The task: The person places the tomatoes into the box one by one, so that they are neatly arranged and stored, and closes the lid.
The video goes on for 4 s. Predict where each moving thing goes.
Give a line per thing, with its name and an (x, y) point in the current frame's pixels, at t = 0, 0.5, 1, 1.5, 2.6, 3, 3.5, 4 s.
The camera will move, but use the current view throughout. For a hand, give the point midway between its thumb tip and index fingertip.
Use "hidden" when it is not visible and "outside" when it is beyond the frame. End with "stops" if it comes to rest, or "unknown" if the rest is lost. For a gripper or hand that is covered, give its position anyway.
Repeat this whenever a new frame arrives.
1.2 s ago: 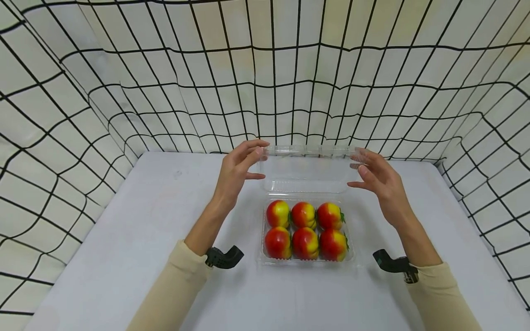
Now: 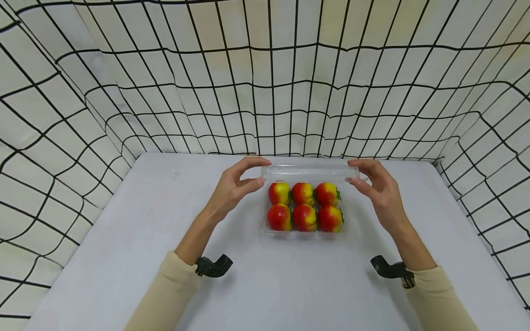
left hand: (256, 172) (256, 181) (258, 191) (260, 199) (257, 202) stops
right hand: (341, 172) (340, 183) (335, 191) (335, 197) (338, 201) (337, 205) stops

